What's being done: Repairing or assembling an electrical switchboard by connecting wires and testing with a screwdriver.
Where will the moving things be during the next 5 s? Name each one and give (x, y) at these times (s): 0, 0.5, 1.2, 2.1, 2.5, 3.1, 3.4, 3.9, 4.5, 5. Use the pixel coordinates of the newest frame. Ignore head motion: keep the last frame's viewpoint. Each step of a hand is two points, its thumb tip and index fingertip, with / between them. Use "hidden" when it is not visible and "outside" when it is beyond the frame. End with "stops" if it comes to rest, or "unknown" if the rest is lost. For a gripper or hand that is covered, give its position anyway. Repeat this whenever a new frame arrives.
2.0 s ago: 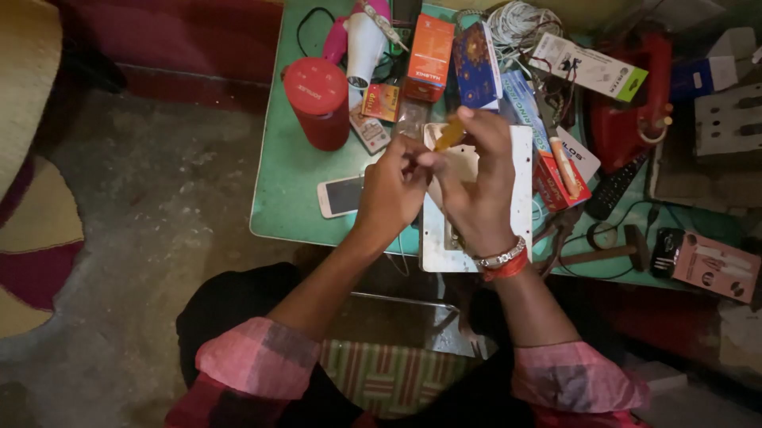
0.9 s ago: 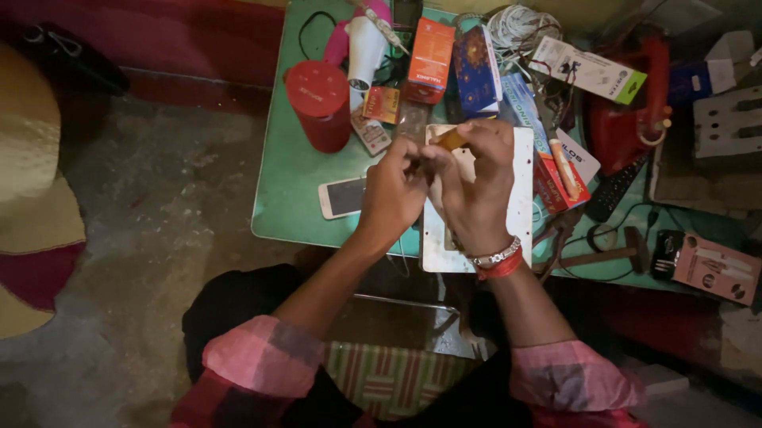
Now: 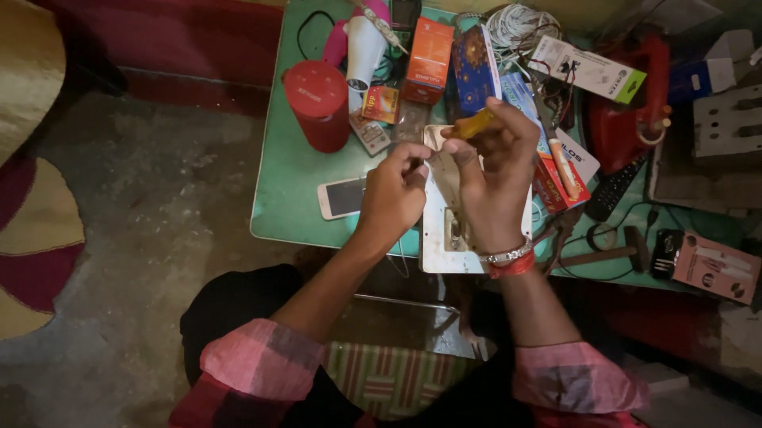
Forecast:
yellow tester screwdriver: (469, 126) (463, 138) (457, 140) (456, 142) (490, 138) (515, 144) (532, 144) (553, 150) (613, 153) (623, 167)
left hand: (425, 168)/(426, 153) (424, 166)/(431, 149) (423, 164)/(425, 153) (425, 167)/(429, 156) (430, 167)/(434, 157) (433, 157)/(418, 159) (430, 155)/(418, 146) (426, 161)/(419, 159) (412, 158)/(401, 152) (352, 225)/(355, 217)
right hand: (447, 144)/(494, 102) (442, 151)/(489, 117) (443, 154)/(481, 124) (453, 156)/(468, 118) (475, 148)/(521, 115) (492, 151)/(552, 113) (507, 152)/(574, 114) (530, 152)/(599, 119) (591, 153)/(667, 126) (608, 168)/(677, 143)

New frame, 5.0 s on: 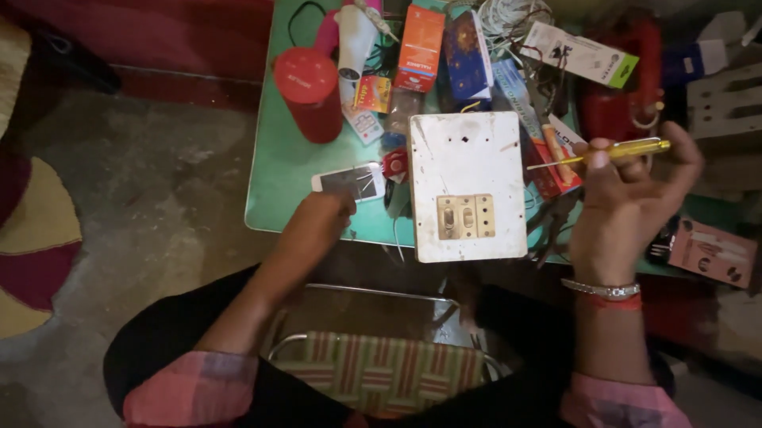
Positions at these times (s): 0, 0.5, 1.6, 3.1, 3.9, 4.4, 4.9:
yellow tester screwdriver: (613, 151) (566, 149) (539, 164) (556, 159) (585, 139) (598, 132) (592, 133)
white switchboard panel with reddish wired back: (468, 187) (468, 187) (469, 187) (479, 188) (489, 166) (441, 133) (410, 136)
left hand: (346, 217)/(349, 210) (345, 230)/(360, 225) (425, 184)/(422, 152) (436, 182)/(420, 156) (411, 138)/(412, 120) (376, 118)/(376, 96) (363, 131)/(363, 99)
right hand: (598, 152)/(666, 126) (545, 157)/(606, 122) (532, 186)/(539, 167) (548, 180)/(552, 165) (576, 159)/(569, 143) (584, 150)/(584, 140) (579, 152)/(583, 143)

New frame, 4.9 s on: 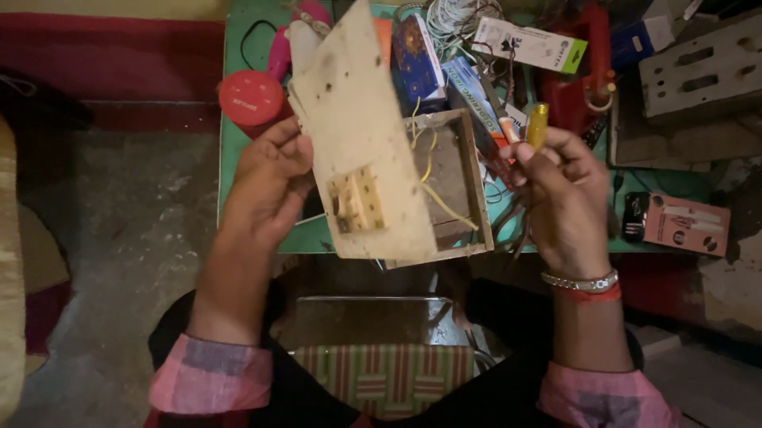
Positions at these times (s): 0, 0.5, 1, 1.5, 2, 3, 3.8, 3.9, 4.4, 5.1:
yellow tester screwdriver: (536, 128) (509, 158) (483, 212) (426, 271) (458, 294) (647, 215) (612, 190) (606, 182) (587, 186) (621, 182)
white switchboard panel with reddish wired back: (361, 149) (368, 163) (396, 182) (407, 182) (413, 171) (528, 136) (485, 141) (478, 139) (459, 181) (512, 163)
left hand: (314, 148)/(313, 117) (320, 146)/(319, 122) (338, 151)/(340, 128) (350, 149)/(351, 132) (357, 146)/(360, 131) (378, 189)/(381, 171) (388, 169)/(389, 150) (381, 168)/(381, 148) (380, 164)/(381, 144) (396, 169)/(393, 143)
right hand: (526, 148)/(529, 139) (484, 179)/(497, 163) (450, 209)/(477, 199) (393, 304)/(407, 226) (456, 244)/(452, 213) (602, 176)/(603, 185) (557, 182)/(560, 186) (563, 187)/(565, 209) (573, 193)/(541, 172) (581, 169)/(595, 210)

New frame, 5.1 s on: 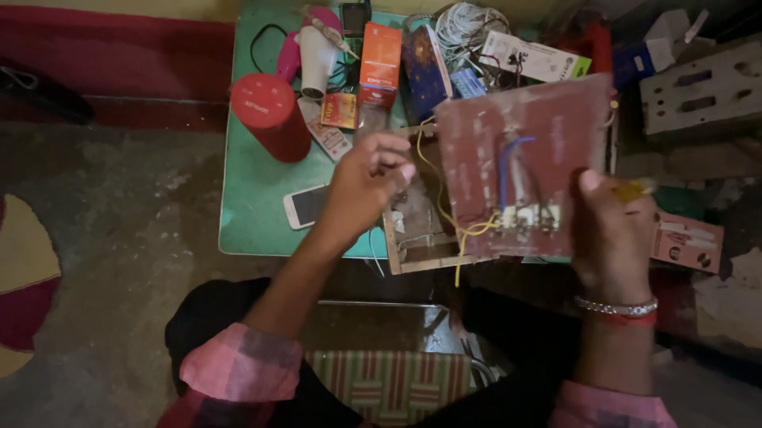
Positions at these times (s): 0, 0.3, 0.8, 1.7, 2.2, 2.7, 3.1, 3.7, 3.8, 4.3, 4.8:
yellow tester screwdriver: (631, 190) (664, 193) (671, 198) (669, 198) (652, 197) (635, 196) (635, 196) (640, 196) (637, 193) (625, 196) (624, 196)
white switchboard panel with reddish wired back: (524, 169) (557, 169) (567, 169) (565, 168) (552, 172) (534, 178) (535, 177) (538, 177) (536, 176) (524, 183) (527, 181)
left hand: (409, 173)/(406, 147) (413, 186)/(412, 167) (481, 250)/(477, 200) (466, 230)/(458, 212) (453, 208)/(450, 194) (464, 230)/(470, 197) (447, 224)/(448, 213) (466, 221)/(477, 210) (466, 211)/(475, 207) (455, 224)/(467, 195) (462, 237)/(457, 212)
right hand: (592, 176)/(605, 217) (626, 177)/(618, 181) (638, 180)/(617, 170) (637, 180)/(613, 164) (619, 180)/(604, 184) (602, 179)/(578, 172) (604, 178)/(579, 171) (606, 178)/(581, 170) (603, 178)/(581, 172) (588, 183)/(593, 219) (588, 177)/(575, 189)

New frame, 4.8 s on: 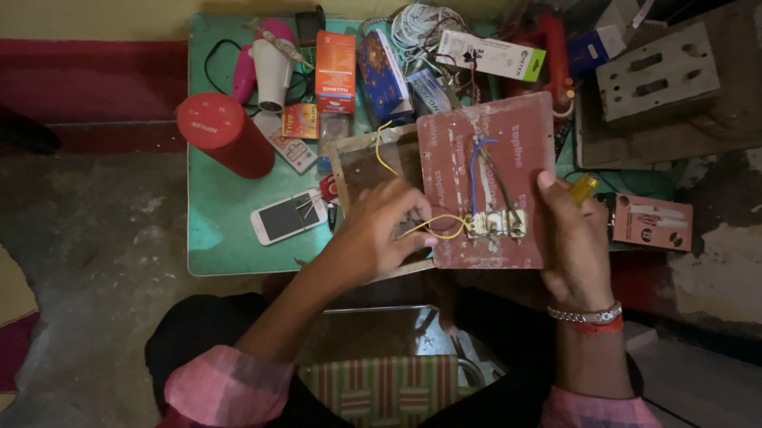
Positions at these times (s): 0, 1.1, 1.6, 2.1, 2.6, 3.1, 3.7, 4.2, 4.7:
yellow tester screwdriver: (581, 189) (594, 189) (591, 198) (596, 193) (602, 194) (624, 193) (615, 192) (573, 185) (521, 194)
white switchboard panel with reddish wired back: (488, 181) (494, 176) (492, 174) (498, 172) (501, 174) (525, 171) (511, 174) (479, 181) (433, 198)
left hand: (431, 242)/(423, 218) (451, 252)/(457, 237) (439, 252)/(439, 245) (427, 252)/(434, 247) (431, 257)/(432, 256) (420, 238)/(414, 242) (389, 162)/(391, 171) (391, 168)/(391, 169) (369, 172)/(376, 166)
right hand: (546, 172)/(534, 185) (558, 173)/(538, 173) (552, 180)/(554, 216) (560, 176)/(558, 215) (564, 184)/(571, 222) (589, 174)/(574, 167) (576, 177)/(565, 170) (536, 174)/(526, 177) (490, 187)/(472, 184)

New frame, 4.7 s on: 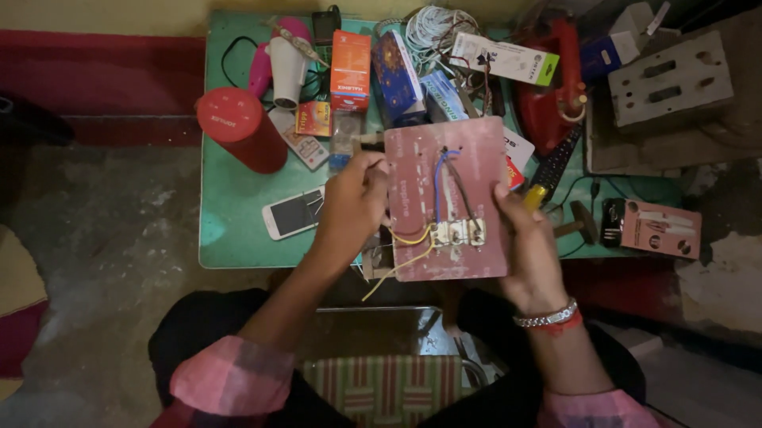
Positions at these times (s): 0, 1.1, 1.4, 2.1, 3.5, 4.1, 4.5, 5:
yellow tester screwdriver: (535, 197) (513, 207) (474, 216) (484, 200) (576, 164) (569, 157) (567, 156) (558, 157)
white switchboard panel with reddish wired back: (446, 199) (429, 211) stops
left hand: (383, 171)/(390, 165) (374, 188)/(370, 181) (421, 195)/(413, 178) (419, 189)/(407, 182) (291, 182)/(304, 156) (330, 198)/(339, 187) (319, 180)/(323, 174) (352, 197)/(347, 188)
right hand: (503, 189)/(485, 186) (495, 199)/(499, 202) (459, 216)/(464, 207) (470, 210)/(484, 197) (582, 168)/(555, 177) (581, 159)/(547, 181) (576, 159)/(544, 180) (569, 157)/(538, 182)

